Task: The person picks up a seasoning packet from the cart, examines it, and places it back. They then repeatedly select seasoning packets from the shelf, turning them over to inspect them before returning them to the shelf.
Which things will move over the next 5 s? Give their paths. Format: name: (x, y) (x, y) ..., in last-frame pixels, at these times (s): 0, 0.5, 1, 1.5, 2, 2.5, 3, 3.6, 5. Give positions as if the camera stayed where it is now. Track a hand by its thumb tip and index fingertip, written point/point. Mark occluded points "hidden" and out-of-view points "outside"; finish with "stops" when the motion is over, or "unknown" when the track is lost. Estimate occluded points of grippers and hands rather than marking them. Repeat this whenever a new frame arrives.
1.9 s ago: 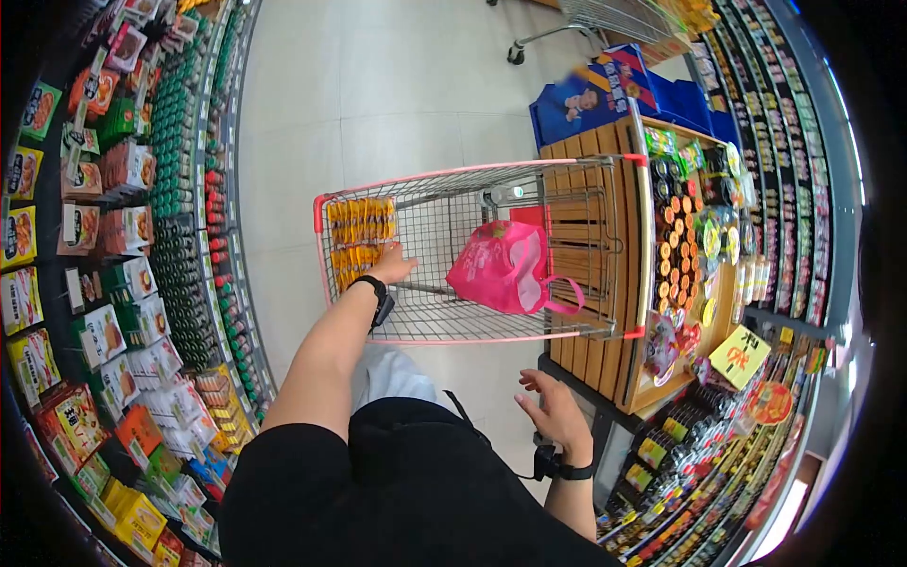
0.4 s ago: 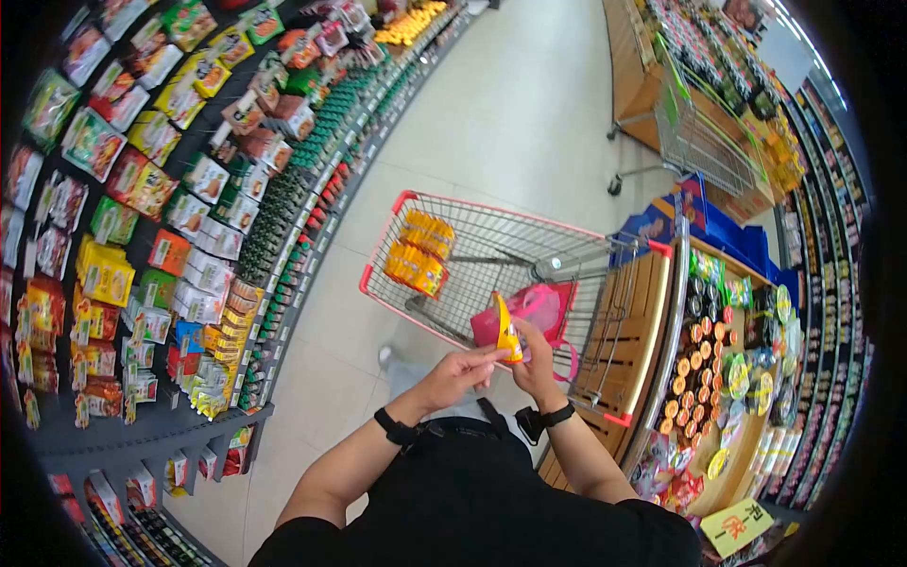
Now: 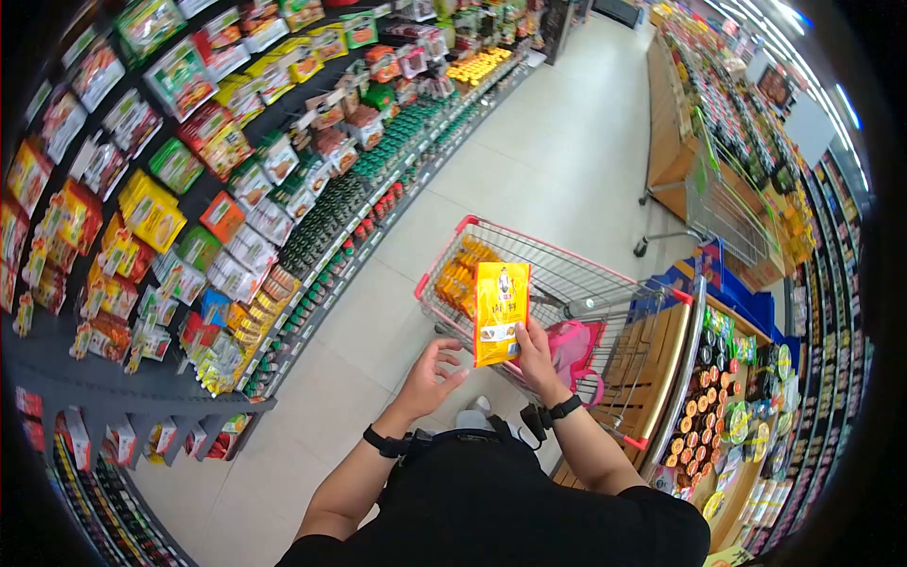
yellow braising spice packet: (502, 312) (296, 365) (193, 401) (158, 421) (58, 324) (47, 321) (50, 316) (43, 298) hidden
left hand: (469, 379)/(464, 343) (306, 385)/(310, 372) (212, 416)/(210, 405) (177, 428)/(170, 420) (150, 367)/(141, 364) (149, 376)/(150, 376) (144, 374)/(147, 369) (152, 386)/(160, 383) (275, 369)/(271, 366)
right hand: (517, 323)/(505, 315) (335, 411)/(326, 400) (237, 411)/(233, 408) (181, 414)/(183, 415) (67, 326)/(66, 323) (54, 321)/(56, 321) (55, 320)/(56, 318) (56, 321)/(56, 298) (243, 357)/(245, 357)

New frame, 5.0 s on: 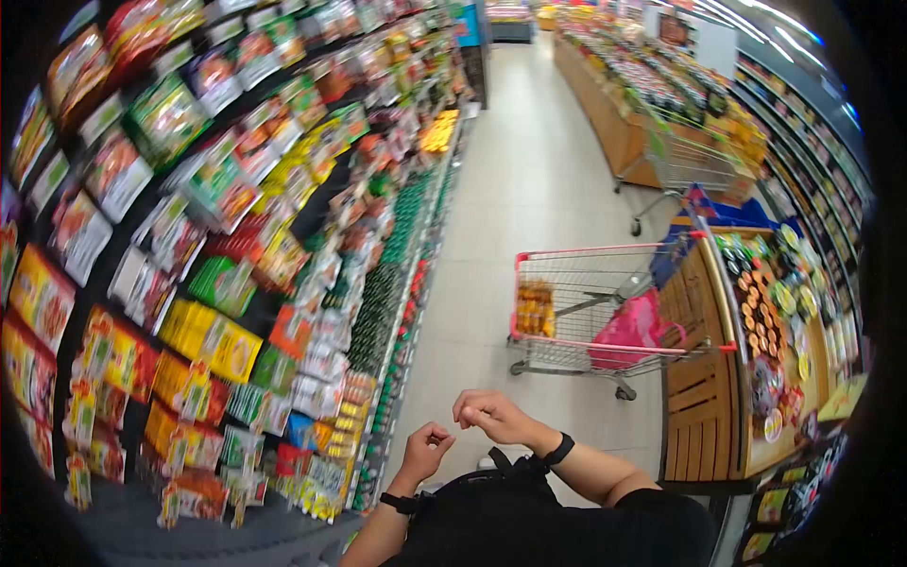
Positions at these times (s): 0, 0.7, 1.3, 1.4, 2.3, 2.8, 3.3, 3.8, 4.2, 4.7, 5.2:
yellow cumin powder packet: hidden (548, 323) (548, 323) (548, 323) (553, 318) (562, 320) (596, 284) (610, 288) (569, 332) (455, 427) (384, 486)
left hand: (455, 437)/(449, 437) (593, 361)/(585, 366) (561, 336)/(547, 325) (562, 337)/(546, 327) (565, 321)/(558, 318) (572, 313)/(569, 320) (602, 282)/(603, 278) (623, 281)/(619, 274) (564, 351)/(558, 349) (474, 446)/(467, 444) (415, 499)/(403, 505)
right hand: (463, 419)/(460, 420) (632, 379)/(630, 383) (649, 315)/(649, 315) (649, 314)/(650, 314) (631, 293)/(632, 295) (637, 297)/(636, 299) (637, 290)/(632, 273) (618, 301)/(612, 289) (581, 325)/(572, 320) (475, 429)/(465, 408) (418, 501)/(403, 496)

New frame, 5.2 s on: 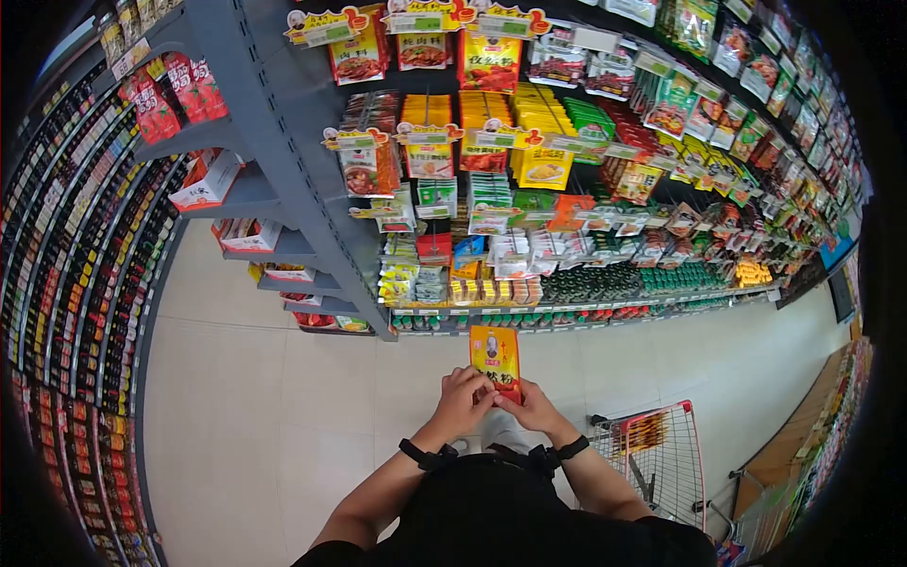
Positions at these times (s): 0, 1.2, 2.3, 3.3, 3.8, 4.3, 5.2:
yellow cumin powder packet: (495, 361) (534, 131) (499, 73) (496, 70) (493, 63) stops
yellow thumbs-up price tag marked 4.60: (425, 14) (425, 14) (427, 16) (417, 45) (425, 57) hidden hidden
yellow thumbs-up price tag marked 6.30: (507, 21) (507, 21) (499, 3) (508, 23) (512, 27) (512, 27) hidden
left hand: (496, 398)/(485, 387) (484, 121)/(476, 104) (452, 34)/(461, 17) (477, 77)/(482, 59) (426, 171)/(464, 171) (419, 194)/(438, 208) (630, 399)/(623, 436)
right hand: (495, 401)/(491, 383) (547, 157)/(543, 153) (511, 98)/(509, 96) (512, 98)/(529, 79) (498, 103)/(504, 79) (535, 191)/(540, 180) (657, 405)/(666, 405)

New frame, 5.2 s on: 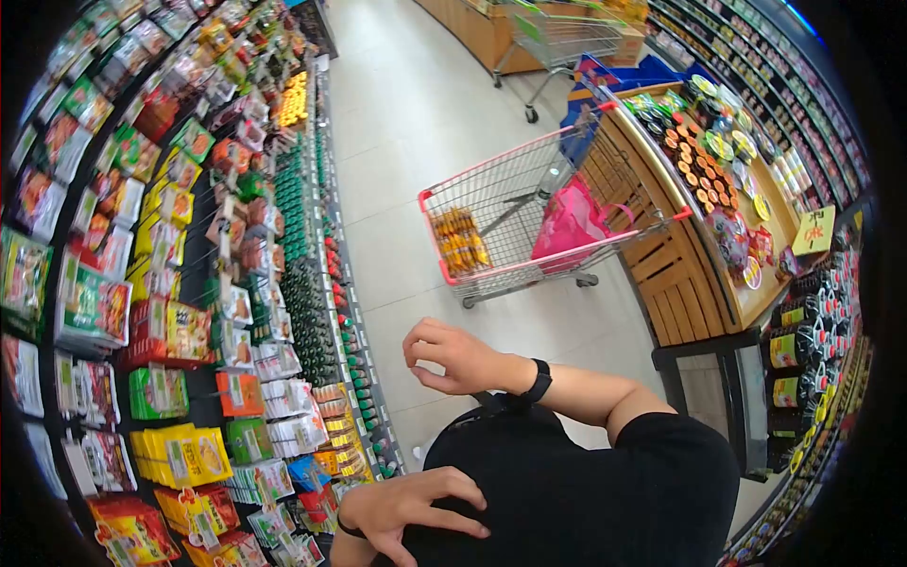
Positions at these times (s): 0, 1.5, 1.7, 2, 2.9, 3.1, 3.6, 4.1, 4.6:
yellow braising spice packet: hidden hidden (482, 206) (508, 169) (579, 209) (578, 225) (512, 358) (472, 516) (410, 566)
left hand: outside/(460, 538) (484, 228)/(480, 235) (487, 215)/(486, 218) (494, 172)/(497, 169) (580, 244)/(558, 243) (596, 240)/(578, 240) (537, 361)/(517, 367) (517, 506)/(486, 520) outside/(437, 561)
right hand: (420, 371)/(419, 364) (563, 186)/(564, 181) (553, 176)/(554, 172) (545, 172)/(540, 156) (583, 213)/(571, 206) (586, 226)/(569, 223) (550, 364)/(526, 353) (503, 502)/(486, 507) (420, 548)/(416, 551)

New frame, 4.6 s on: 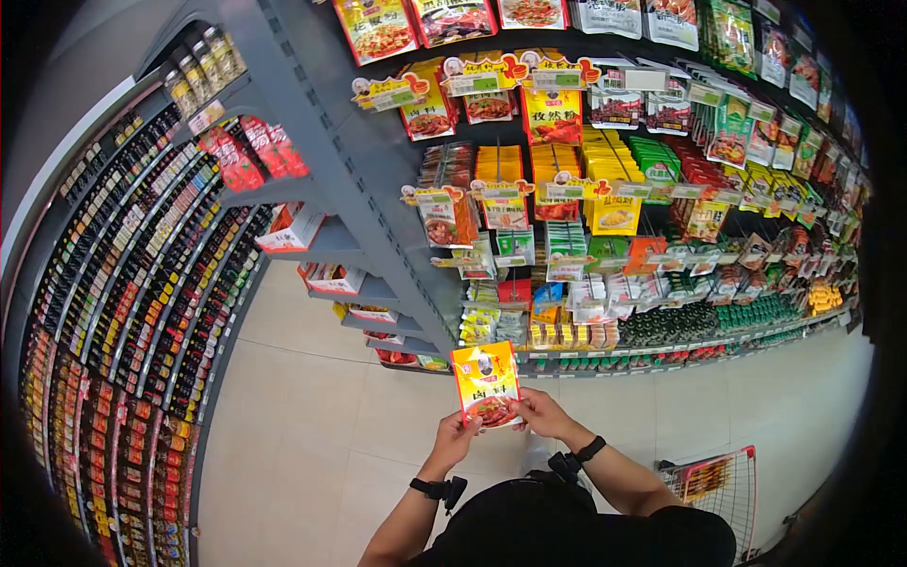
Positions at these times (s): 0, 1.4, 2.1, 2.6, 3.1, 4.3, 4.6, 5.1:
yellow braising spice packet: (488, 386) (418, 147) (411, 141) (411, 148) (423, 114) stops
left hand: (480, 420)/(486, 414) (471, 260)/(479, 268) (469, 246)/(475, 253) (465, 257)/(469, 264) (465, 255)/(465, 263) (606, 456)/(607, 451) (623, 515)/(626, 509) (690, 501)/(688, 500)
right hand: (512, 406)/(503, 397) (442, 162)/(443, 163) (434, 153)/(432, 157) (438, 154)/(440, 155) (411, 159)/(420, 134) outside/(581, 530) outside unknown

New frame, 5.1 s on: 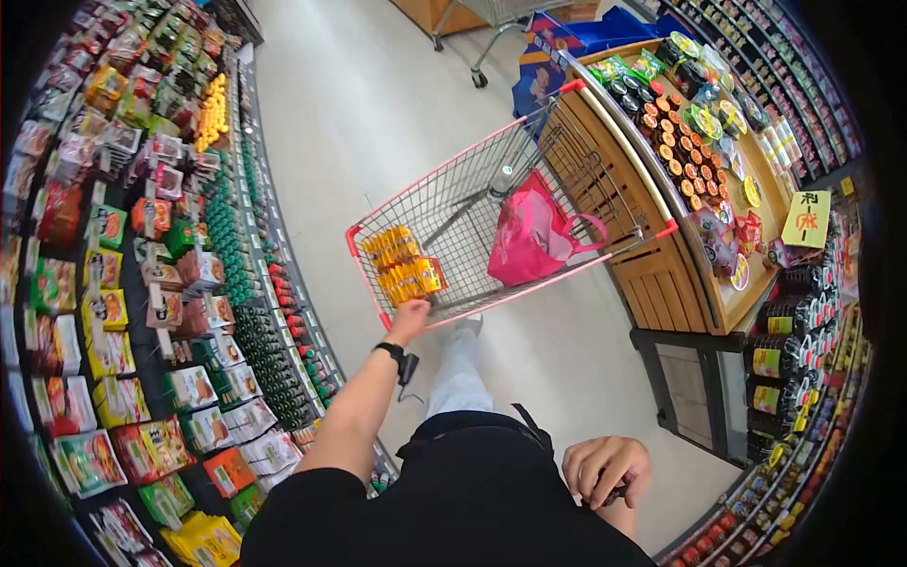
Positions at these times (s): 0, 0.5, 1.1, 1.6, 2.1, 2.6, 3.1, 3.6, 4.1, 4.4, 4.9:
yellow cumin powder packet: hidden (426, 268) (426, 265) (459, 238) (426, 360) (431, 494) outside outside outside outside outside
left hand: (428, 306)/(428, 303) (434, 277)/(418, 269) (439, 266)/(438, 268) (460, 249)/(451, 257) (428, 365)/(395, 359) (434, 498)/(410, 499) outside outside outside outside unknown
right hand: (637, 504)/(594, 505) (580, 301)/(552, 305) (525, 247)/(508, 249) (499, 238)/(499, 237) (486, 342)/(440, 313) (489, 486)/(420, 491) outside outside outside outside outside

